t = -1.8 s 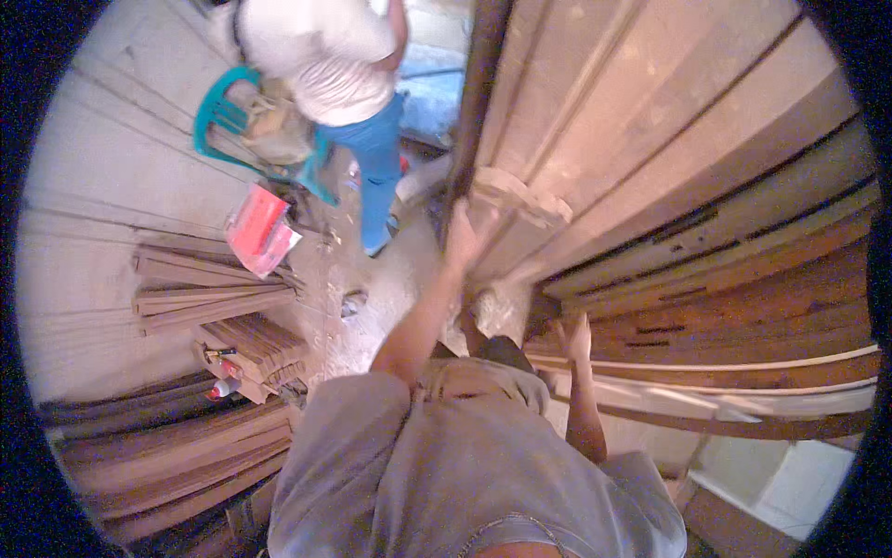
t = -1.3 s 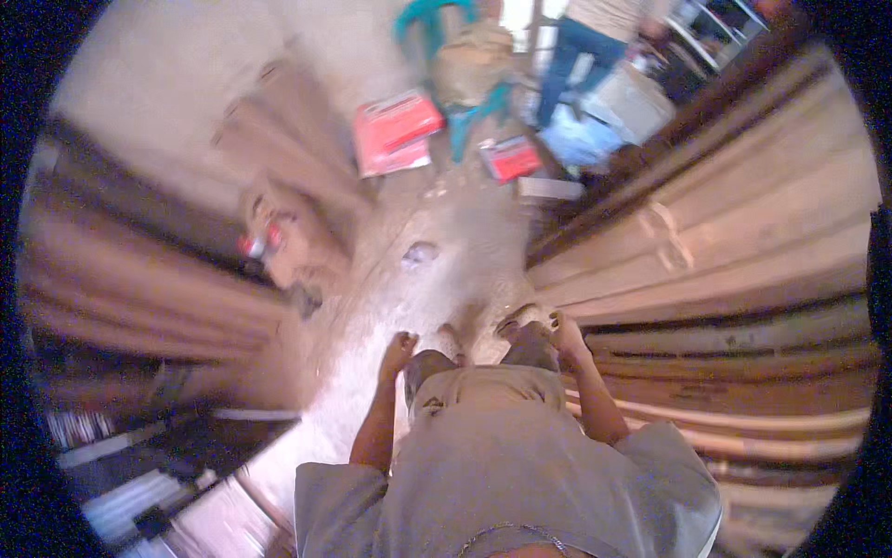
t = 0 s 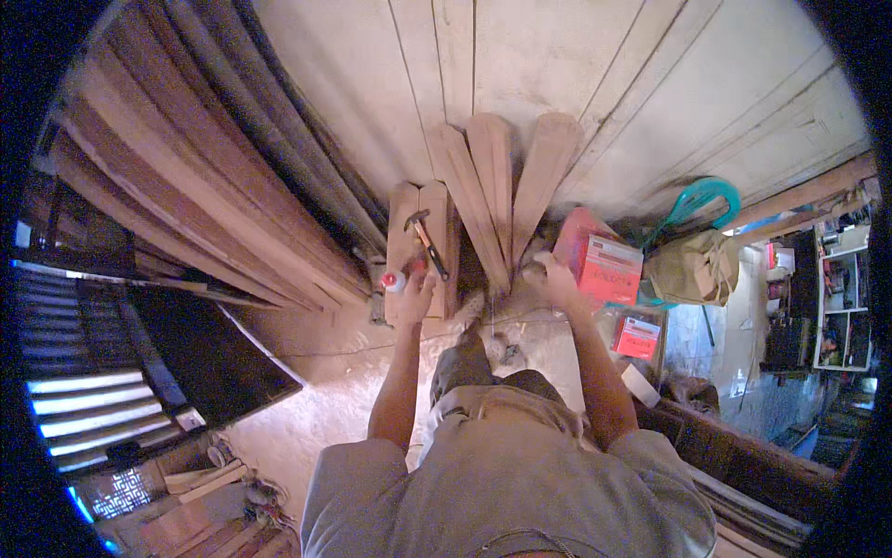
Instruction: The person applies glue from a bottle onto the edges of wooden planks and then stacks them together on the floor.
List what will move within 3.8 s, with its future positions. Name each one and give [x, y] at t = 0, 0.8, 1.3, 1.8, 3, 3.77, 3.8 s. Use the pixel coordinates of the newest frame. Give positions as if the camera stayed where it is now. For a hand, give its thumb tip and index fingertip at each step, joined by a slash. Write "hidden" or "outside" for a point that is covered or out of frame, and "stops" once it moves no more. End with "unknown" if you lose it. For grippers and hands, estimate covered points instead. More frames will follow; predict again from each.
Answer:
short wooden plank with shaped end: [466, 202] [458, 204] [469, 248] [487, 230] [500, 304] [556, 409] [558, 412]
short wooden plank with shaped end: [495, 190] [485, 192] [506, 246] [474, 299] [579, 473] [592, 522] [594, 524]
left hand: [429, 275]/[429, 274] [431, 141]/[429, 147] [473, 219]/[447, 208] [500, 300]/[495, 295] [502, 295]/[502, 283] [580, 406]/[577, 386] [583, 411]/[581, 391]
right hand: [529, 278]/[537, 261] [475, 139]/[488, 126] [509, 236]/[521, 207] [531, 280]/[535, 281] [607, 532]/[633, 529] outside outside

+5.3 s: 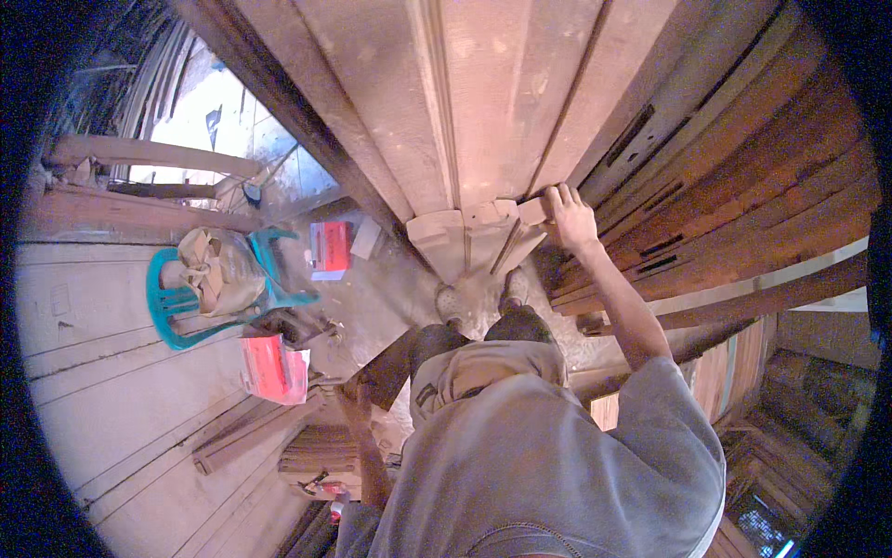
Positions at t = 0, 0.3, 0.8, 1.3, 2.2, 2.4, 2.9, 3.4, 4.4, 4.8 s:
short wooden plank with shaped end: [386, 370] [379, 374] [367, 374] [364, 372] [369, 334] [375, 325] [395, 323] [416, 343] [503, 375] [528, 371]
left hand: [361, 382]/[345, 383] [353, 384]/[336, 384] [340, 380]/[328, 380] [344, 375]/[330, 375] [378, 347]/[366, 338] [382, 337]/[374, 326] [407, 338]/[385, 313] [425, 367]/[406, 341] [411, 395]/[435, 377] [477, 387]/[525, 391]
right hand: [547, 223]/[552, 192] [554, 222]/[557, 193] [537, 215]/[558, 188] [541, 217]/[560, 194] [547, 226]/[556, 194] [538, 221]/[546, 191] [520, 249]/[542, 222] [432, 348]/[418, 324] [487, 452]/[516, 378] [563, 418]/[578, 390]

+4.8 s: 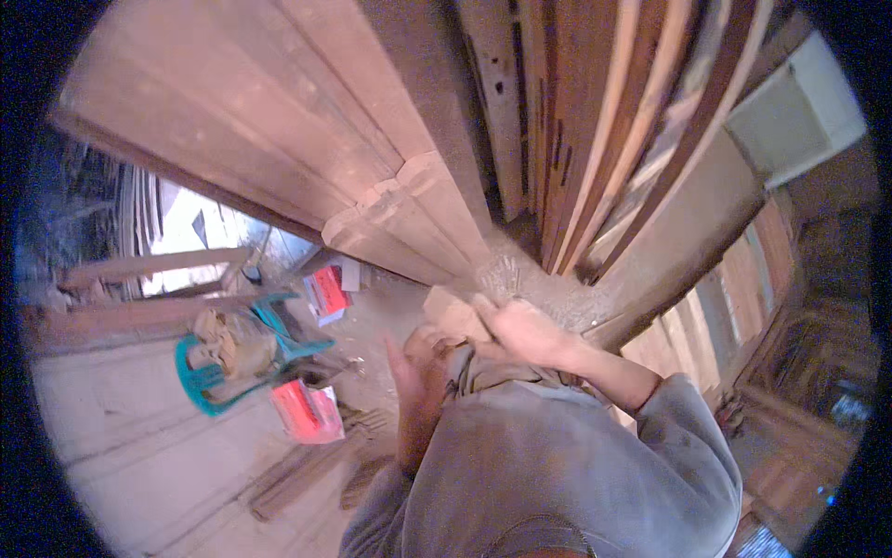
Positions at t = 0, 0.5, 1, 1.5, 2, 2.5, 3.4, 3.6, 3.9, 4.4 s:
short wooden plank with shaped end: [457, 315] [523, 234] [498, 185] [477, 167] [466, 164] [470, 173] [473, 184] stops
left hand: [380, 332]/[436, 328] [497, 229]/[521, 234] [494, 179]/[493, 177] [483, 152]/[475, 145] [469, 141]/[463, 141] [477, 218]/[469, 209] [493, 431]/[492, 430] [524, 466]/[521, 466] [572, 485]/[573, 479] [556, 470]/[558, 470]
right hand: [476, 343]/[483, 309] [539, 226]/[537, 210] [521, 159]/[506, 145] [493, 132]/[478, 119] [480, 132]/[475, 117] [464, 141]/[468, 116] [484, 292]/[466, 270] [467, 345]/[449, 329] [445, 422]/[423, 416] [314, 499]/[300, 503]

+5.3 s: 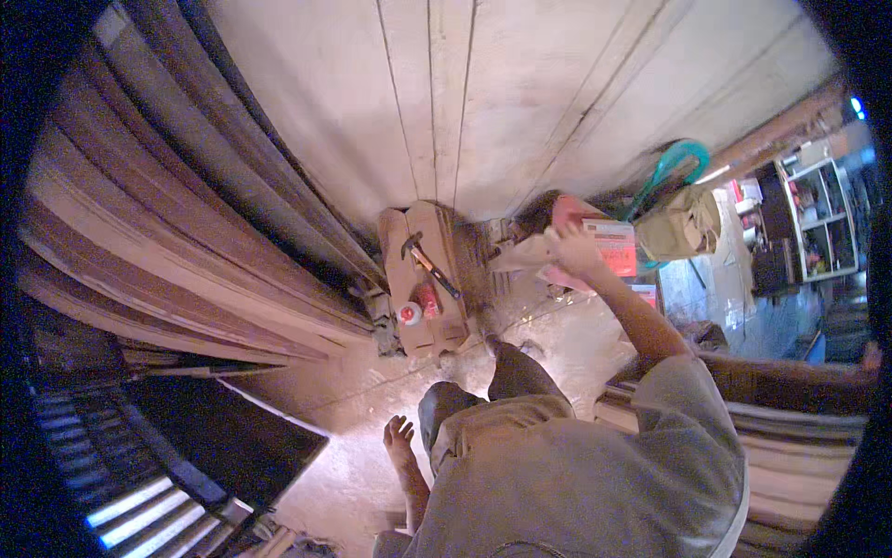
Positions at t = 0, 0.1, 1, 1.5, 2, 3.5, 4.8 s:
short wooden plank with shaped end: [530, 251] [530, 269] [600, 425] [626, 493] [632, 493] [647, 489] [656, 484]
left hand: [391, 421]/[394, 416] [379, 419]/[383, 414] [447, 386]/[445, 384] [537, 408]/[534, 404] [595, 414]/[590, 413] [625, 445]/[620, 443] [700, 430]/[697, 420]
right hand: [555, 252]/[554, 231] [556, 274]/[555, 252] [649, 468]/[652, 465] [662, 528]/[667, 524] [666, 530]/[672, 525] [690, 516]/[694, 511] [695, 508]/[699, 513]

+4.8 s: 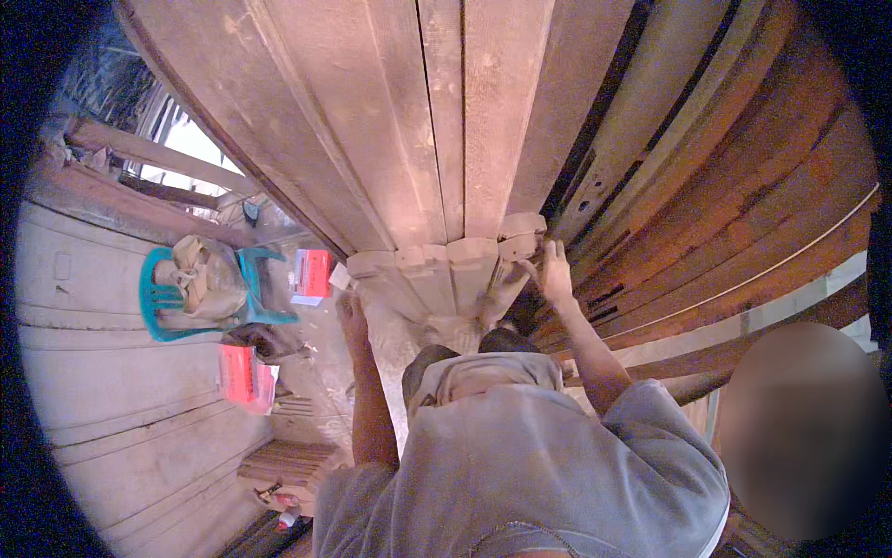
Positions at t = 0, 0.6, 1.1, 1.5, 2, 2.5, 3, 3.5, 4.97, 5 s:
short wooden plank with shaped end: [507, 275] [504, 278] [521, 276] [525, 273] [523, 269] [526, 266] [514, 264] [514, 264] hidden hidden
left hand: [353, 296]/[348, 293] [369, 272]/[342, 267] [375, 270]/[350, 265] [374, 269]/[350, 262] [375, 269]/[352, 263] [381, 268]/[350, 258] [382, 313]/[356, 314] [396, 497]/[406, 496] [406, 554]/[411, 549] [404, 556]/[409, 551]
right hand: [522, 262]/[545, 241] [502, 260]/[538, 220] [507, 257]/[550, 229] [507, 256]/[550, 227] [504, 258]/[549, 216] [507, 257]/[546, 222] [480, 364]/[479, 345] [503, 339]/[501, 331] [367, 476]/[369, 464] [354, 478]/[357, 467]

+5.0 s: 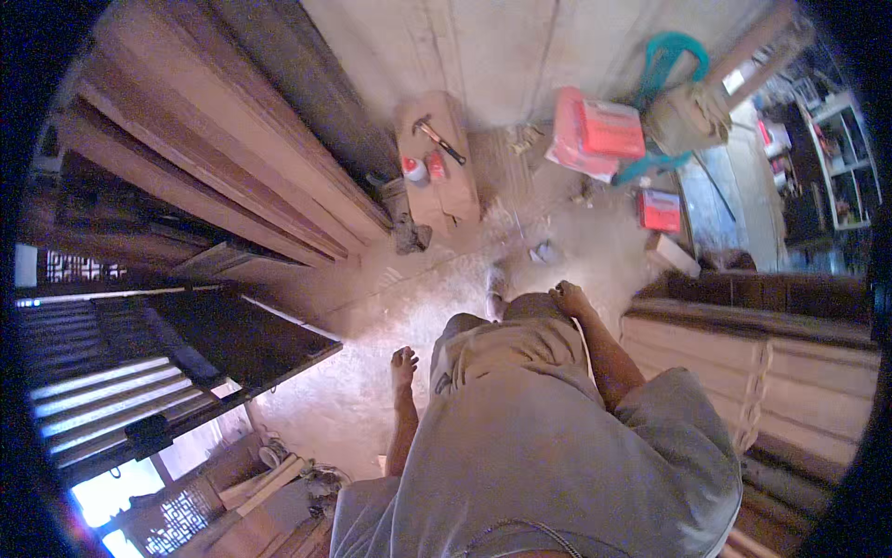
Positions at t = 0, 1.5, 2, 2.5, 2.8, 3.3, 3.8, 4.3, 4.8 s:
white glue bottle with red cap: [415, 170] [414, 172] [405, 170] [369, 244] [378, 303] [400, 339] [380, 323] [368, 311] [381, 254]
clear plastic bottle with red label: [436, 166] [436, 166] [436, 166] [436, 166] [436, 166] [436, 166] [436, 166] [436, 166] [452, 154]
left hand: [404, 349]/[405, 349] [419, 180]/[414, 176] [403, 180]/[399, 186] [372, 252]/[367, 257] [375, 304]/[369, 318] [378, 336]/[365, 338] [368, 329]/[360, 338] [368, 318]/[363, 323] [377, 261]/[374, 263]
right hand: [546, 294]/[553, 294] [477, 322]/[482, 328] [560, 255]/[561, 256] [546, 196]/[550, 195] [486, 239]/[492, 236] [508, 402]/[510, 411] [564, 385]/[572, 385] [463, 220]/[469, 208] [441, 145]/[445, 122]

